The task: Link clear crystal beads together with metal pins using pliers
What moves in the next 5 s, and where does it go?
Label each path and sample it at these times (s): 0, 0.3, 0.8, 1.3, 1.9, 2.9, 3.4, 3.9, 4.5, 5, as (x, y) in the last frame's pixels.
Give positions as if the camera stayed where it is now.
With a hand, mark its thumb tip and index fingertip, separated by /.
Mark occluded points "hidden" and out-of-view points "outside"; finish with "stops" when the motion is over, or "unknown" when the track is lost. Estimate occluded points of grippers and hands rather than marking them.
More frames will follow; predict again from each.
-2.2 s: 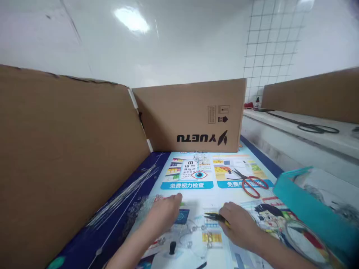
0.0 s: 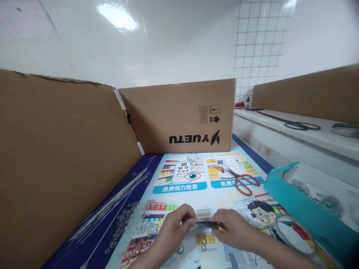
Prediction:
yellow-handled pliers: (214, 225) (216, 219) (216, 217) (216, 220) (215, 223) (215, 222) (214, 221) (214, 220) (212, 230) (212, 230)
left hand: (193, 220)/(194, 222) (189, 221)/(194, 223) (191, 230)/(198, 230) (190, 231)/(195, 232) (189, 232)/(195, 233) (195, 225)/(199, 223) (194, 223)/(198, 227) (194, 221)/(195, 225) (197, 222)/(198, 228) (196, 223)/(198, 227)
right hand: (217, 231)/(216, 232) (220, 222)/(221, 223) (224, 220)/(223, 219) (223, 222)/(223, 221) (224, 225)/(223, 225) (223, 224)/(222, 223) (220, 224)/(220, 223) (219, 223)/(220, 223) (223, 233)/(220, 232) (224, 233)/(221, 232)

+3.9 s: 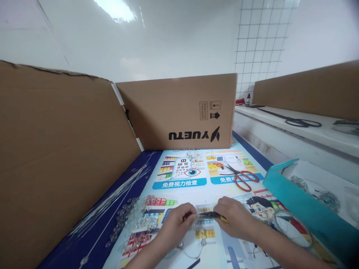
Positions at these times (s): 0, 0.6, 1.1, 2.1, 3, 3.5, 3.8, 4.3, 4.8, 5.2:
yellow-handled pliers: (214, 215) (212, 224) stops
chain of clear crystal beads and pins: (197, 223) (199, 228) (200, 228) (199, 230) (199, 230) (200, 228) (199, 228) (199, 229) (196, 231) (196, 230)
right hand: (218, 218)/(219, 218) (223, 227)/(220, 227) (223, 227)/(220, 226) (222, 231)/(220, 230) (225, 231)/(221, 232) (223, 228)/(220, 228) (222, 229)/(219, 228) stops

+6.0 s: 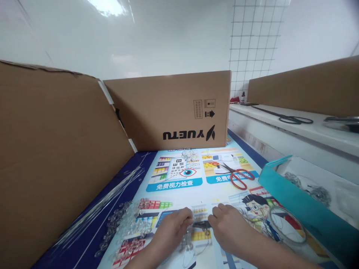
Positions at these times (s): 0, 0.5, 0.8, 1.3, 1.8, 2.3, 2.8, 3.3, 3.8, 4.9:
yellow-handled pliers: (206, 225) (206, 225) (206, 226) (207, 225) (213, 228) (213, 226) (211, 231) (212, 227) stops
chain of clear crystal beads and pins: (190, 232) (191, 232) (191, 232) (193, 230) (193, 234) (193, 232) (194, 235) (195, 233) (194, 233) (196, 237)
left hand: (190, 218)/(191, 224) (190, 220)/(191, 226) (190, 222)/(192, 228) (190, 222)/(191, 229) (188, 221)/(189, 224) (187, 220)/(189, 224) (187, 219)/(195, 219) (187, 220)/(194, 221) (189, 221)/(195, 223) (194, 229)/(196, 235)
right hand: (217, 228)/(215, 227) (217, 230)/(215, 229) (218, 231)/(215, 230) (219, 229)/(216, 227) (223, 230)/(221, 230) (224, 227)/(222, 228) (223, 232)/(221, 233) (223, 227)/(221, 229) (223, 228)/(220, 229) (225, 229)/(224, 229)

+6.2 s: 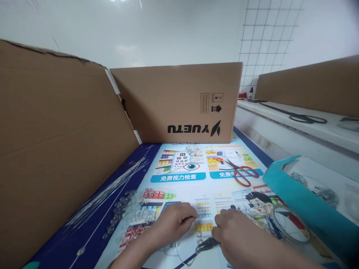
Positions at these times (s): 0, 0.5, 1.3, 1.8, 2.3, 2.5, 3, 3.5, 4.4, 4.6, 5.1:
yellow-handled pliers: (211, 242) (214, 229) (216, 230) (215, 231) (214, 231) (215, 231) (215, 230) (215, 229) (215, 219) stops
chain of clear crystal beads and pins: (197, 242) (198, 237) (198, 239) (199, 240) (198, 239) (199, 240) (199, 239) (199, 237) (195, 225) stops
left hand: (191, 217)/(197, 223) (193, 216)/(196, 222) (192, 216)/(195, 223) (193, 219)/(197, 223) (193, 220)/(194, 225) (194, 223)/(195, 228) (195, 226)/(198, 232) (193, 218)/(195, 224) (192, 214)/(195, 217) stops
right hand: (225, 244)/(223, 246) (226, 230)/(224, 231) (223, 234)/(227, 235) (221, 237)/(223, 236) (220, 236)/(222, 234) (221, 236)/(223, 234) (224, 236)/(225, 236) (222, 235)/(225, 234) (220, 224)/(221, 223) stops

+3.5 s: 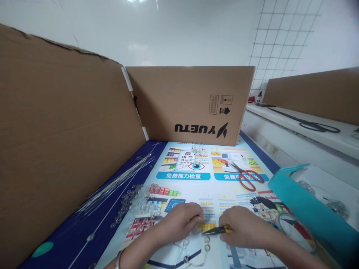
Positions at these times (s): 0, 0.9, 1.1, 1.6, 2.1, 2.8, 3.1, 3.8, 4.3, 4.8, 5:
yellow-handled pliers: (219, 230) (219, 220) (219, 221) (218, 222) (217, 220) (217, 220) (216, 219) (215, 220) (214, 221) (215, 222) (215, 216)
chain of clear crystal beads and pins: (203, 236) (200, 224) (200, 224) (200, 224) (199, 222) (199, 221) (199, 221) (199, 224) (198, 225) (199, 228) (199, 222)
left hand: (198, 217)/(200, 223) (198, 213)/(200, 216) (198, 212)/(200, 215) (198, 211)/(201, 216) (197, 211)/(199, 215) (198, 211)/(199, 216) (198, 211)/(199, 215) (197, 211)/(200, 216) (200, 210)/(200, 216) (201, 214)/(201, 220) (197, 210)/(199, 214)
right hand: (226, 236)/(229, 236) (225, 225)/(226, 225) (224, 226)/(225, 225) (223, 226)/(223, 225) (223, 226)/(223, 224) (222, 224)/(222, 225) (221, 224)/(221, 224) (219, 225)/(219, 225) (218, 228)/(217, 224) (219, 229)/(218, 224) (220, 222)/(220, 220)

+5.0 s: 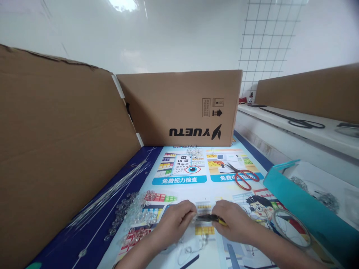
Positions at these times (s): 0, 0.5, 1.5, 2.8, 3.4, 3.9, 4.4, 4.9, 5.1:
yellow-handled pliers: (212, 218) (215, 219) (213, 219) (214, 221) (213, 222) (212, 227) (213, 228) (214, 218) (214, 216)
chain of clear crystal beads and pins: (195, 226) (195, 224) (195, 224) (192, 226) (190, 228) (187, 238) (188, 239) (193, 229) (194, 225)
left hand: (193, 213)/(195, 217) (192, 212)/(194, 215) (193, 211)/(193, 217) (195, 211)/(195, 219) (195, 213)/(195, 221) (197, 216)/(197, 226) (199, 218)/(198, 228) (193, 211)/(194, 218) (191, 211)/(194, 216)
right hand: (217, 224)/(216, 222) (219, 224)/(221, 222) (217, 223)/(218, 223) (217, 225)/(219, 225) (217, 227)/(217, 226) (217, 232)/(213, 230) (217, 233)/(214, 231) (218, 222)/(217, 221) (219, 219)/(220, 219)

